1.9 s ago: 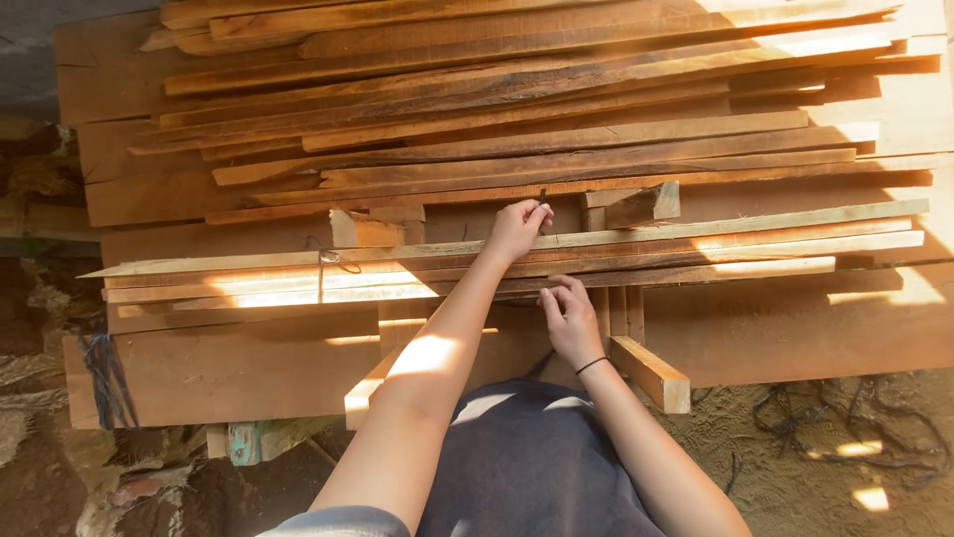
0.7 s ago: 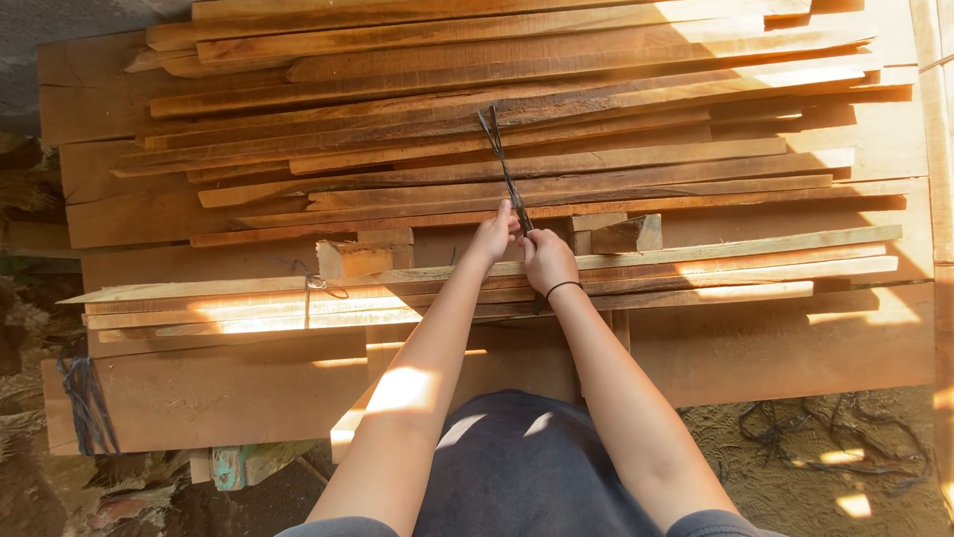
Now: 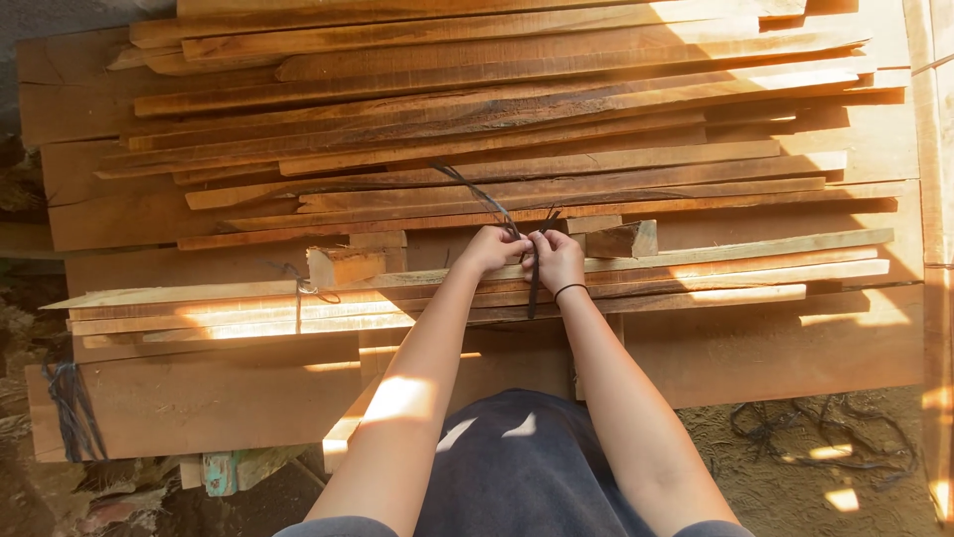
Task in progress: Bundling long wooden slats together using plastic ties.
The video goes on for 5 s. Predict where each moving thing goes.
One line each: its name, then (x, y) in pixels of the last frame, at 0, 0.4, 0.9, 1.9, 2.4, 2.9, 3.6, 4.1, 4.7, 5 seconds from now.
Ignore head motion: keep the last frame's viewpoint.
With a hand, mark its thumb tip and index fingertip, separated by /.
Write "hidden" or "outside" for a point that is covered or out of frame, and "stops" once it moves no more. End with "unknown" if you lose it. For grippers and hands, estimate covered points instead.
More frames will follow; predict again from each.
black plastic tie: (522, 237) (518, 238) (516, 239) (523, 236) (520, 256) (524, 246) (531, 254) (521, 245) (514, 240) (511, 244)
left hand: (529, 247)/(527, 246) (524, 244)/(523, 243) (528, 242)/(522, 241) (520, 216)/(523, 228) (513, 232)/(519, 242) (521, 199)/(527, 215) (524, 217)/(530, 226) (500, 211)/(512, 229) (515, 219)/(524, 235) (500, 222)/(509, 235)
right hand: (532, 236)/(526, 242) (528, 246)/(526, 235) (530, 252)/(530, 254) (524, 236)/(516, 239) (531, 267)/(526, 273) (523, 256)/(521, 257) (532, 280)/(528, 278) (530, 249)/(526, 247) (516, 258)/(516, 258) (524, 255)/(531, 238)

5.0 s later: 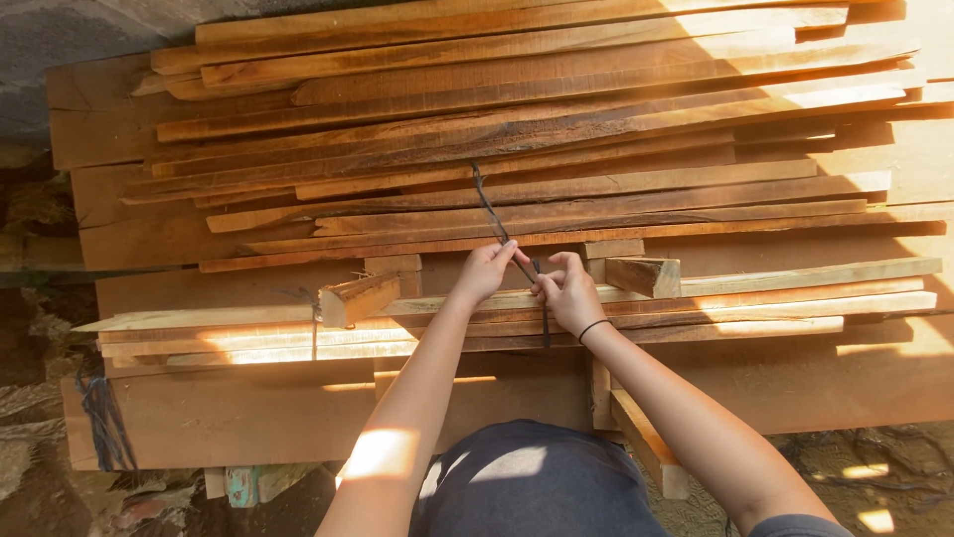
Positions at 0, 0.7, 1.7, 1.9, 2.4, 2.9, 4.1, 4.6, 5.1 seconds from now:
bundle of long wooden slats: (514, 321) (514, 321) (514, 321) (514, 321) (514, 321) (514, 321) (514, 328) (507, 337) (503, 348)
black plastic tie: (528, 268) (535, 270) (541, 278) (540, 281) (540, 283) (538, 283) (537, 306) (539, 326) (534, 341)
left hand: (517, 245)/(526, 259) (525, 293)/(537, 274) (532, 286)/(535, 281) (534, 283)/(536, 279) (534, 281)/(535, 278) (533, 284)/(533, 281) (467, 280)/(458, 292) (460, 299)/(458, 299) (462, 310)/(453, 318)
right hand: (541, 281)/(549, 263) (533, 283)/(528, 284) (546, 287)/(540, 280) (543, 287)/(545, 291) (540, 297)/(539, 293) (537, 289)/(532, 279) (516, 278)/(553, 292) (520, 299)/(547, 306) (532, 313)/(548, 319)

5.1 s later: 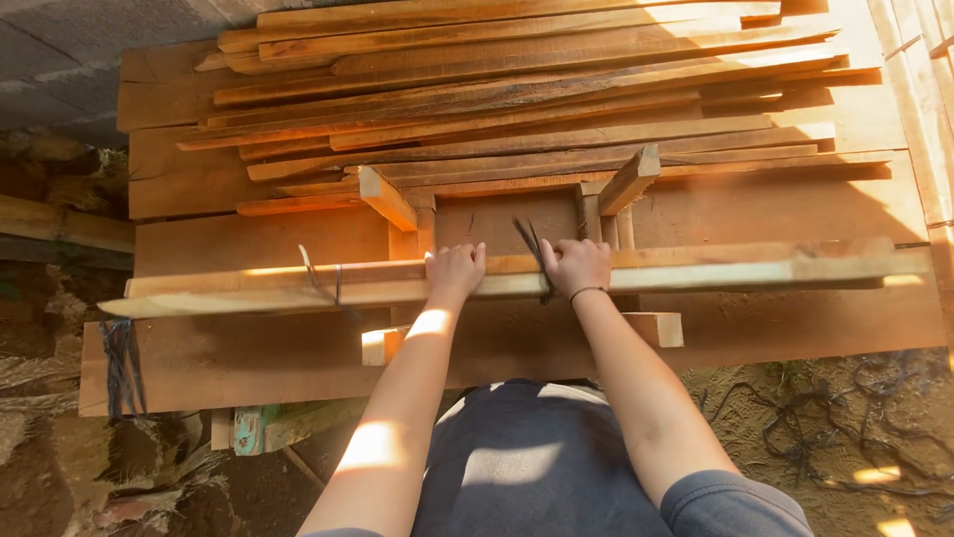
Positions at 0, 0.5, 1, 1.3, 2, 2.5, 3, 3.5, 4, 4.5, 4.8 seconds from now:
bundle of long wooden slats: (517, 277) (514, 279) (509, 285) (501, 291) (507, 281) (494, 284) (487, 268) (484, 251) (493, 249) stops
black plastic tie: (544, 277) (540, 291) (547, 303) (540, 307) (545, 300) (551, 300) (546, 296) (545, 286) (548, 281) (547, 274) (549, 270)
left hand: (479, 248)/(470, 263) (481, 251)/(474, 267) (477, 255)/(471, 270) (475, 257)/(470, 271) (480, 254)/(474, 265) (452, 317)/(469, 332) (432, 252)/(465, 268) (430, 238)/(455, 249) (442, 217)/(469, 251) (513, 242)/(513, 255) (480, 210)/(467, 226)
right hand: (542, 245)/(557, 258) (548, 251)/(558, 262) (551, 256)/(560, 267) (551, 260)/(558, 267) (546, 251)/(556, 263) (480, 263)/(507, 262) (479, 288)/(505, 257) (513, 282)/(504, 219) (514, 283)/(507, 221) (501, 227)/(512, 211) (523, 209)/(544, 222)

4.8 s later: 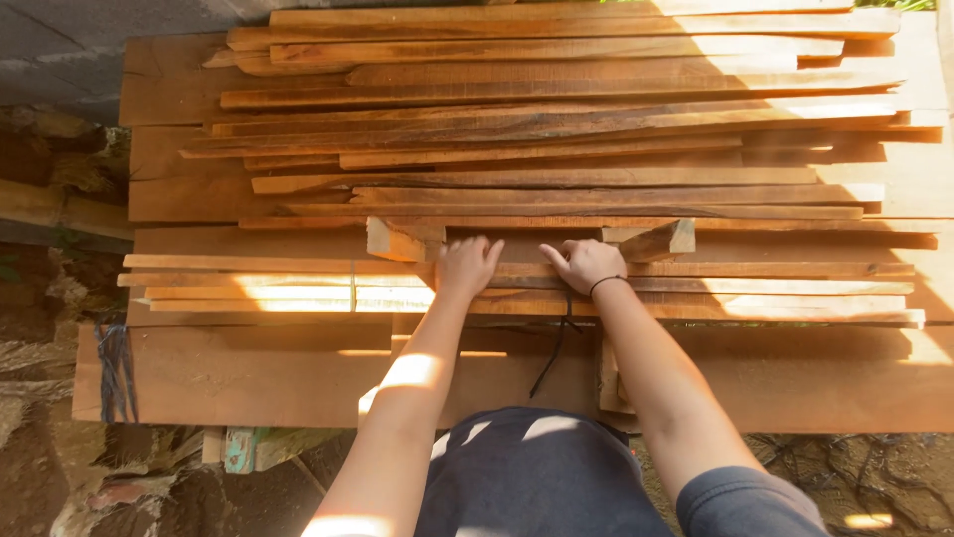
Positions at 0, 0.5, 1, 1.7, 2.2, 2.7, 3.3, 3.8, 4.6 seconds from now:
bundle of long wooden slats: (514, 289) (520, 285) (519, 288) (519, 298) (515, 318) (515, 320) (513, 319) (514, 322) (517, 327)
black plastic tie: (568, 313) (570, 306) (568, 307) (567, 321) (556, 348) (554, 350) (551, 351) (551, 350) (569, 339)
left hand: (500, 243)/(484, 256) (498, 244)/(481, 270) (502, 250)/(482, 272) (492, 264)/(479, 272) (487, 289)/(479, 298) (486, 293)/(478, 301) (485, 292)/(477, 301) (485, 294)/(479, 302) (471, 312)/(484, 317)
right hand: (547, 250)/(566, 261) (535, 240)/(570, 260) (528, 249)/(568, 263) (541, 266)/(569, 277) (554, 286)/(568, 297) (558, 286)/(567, 293) (557, 287)/(564, 293) (558, 290)/(568, 304) (538, 295)/(541, 288)

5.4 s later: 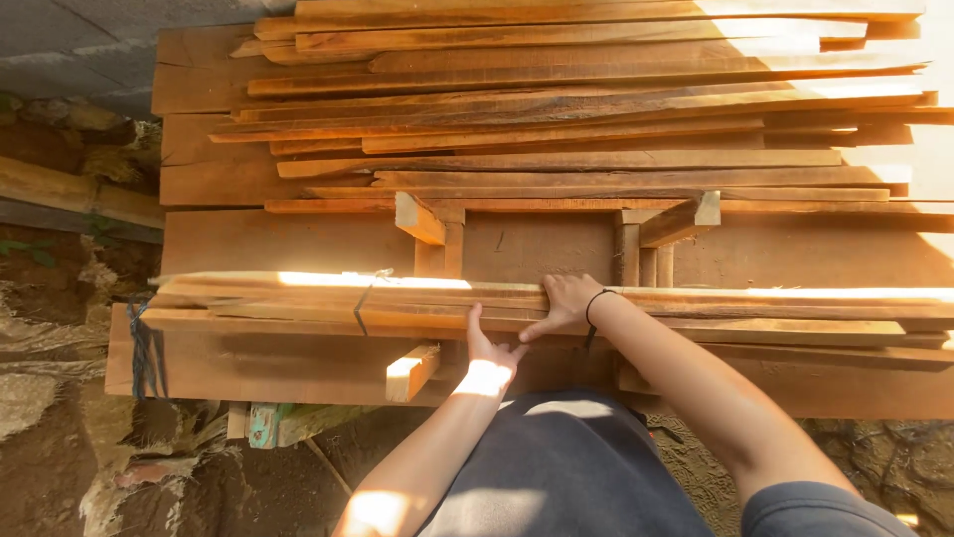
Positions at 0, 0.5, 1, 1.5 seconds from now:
bundle of long wooden slats: (537, 312) (541, 284) (549, 266) (549, 292)
black plastic tie: (589, 339) (604, 243) (603, 227) (588, 301)
left hand: (477, 290)/(491, 319) (473, 264)/(488, 286) (537, 278)/(540, 281) (518, 255)/(499, 276)
right hand: (525, 339)/(548, 291) (542, 322)/(546, 253) (537, 290)/(540, 237) (556, 255)/(582, 274)

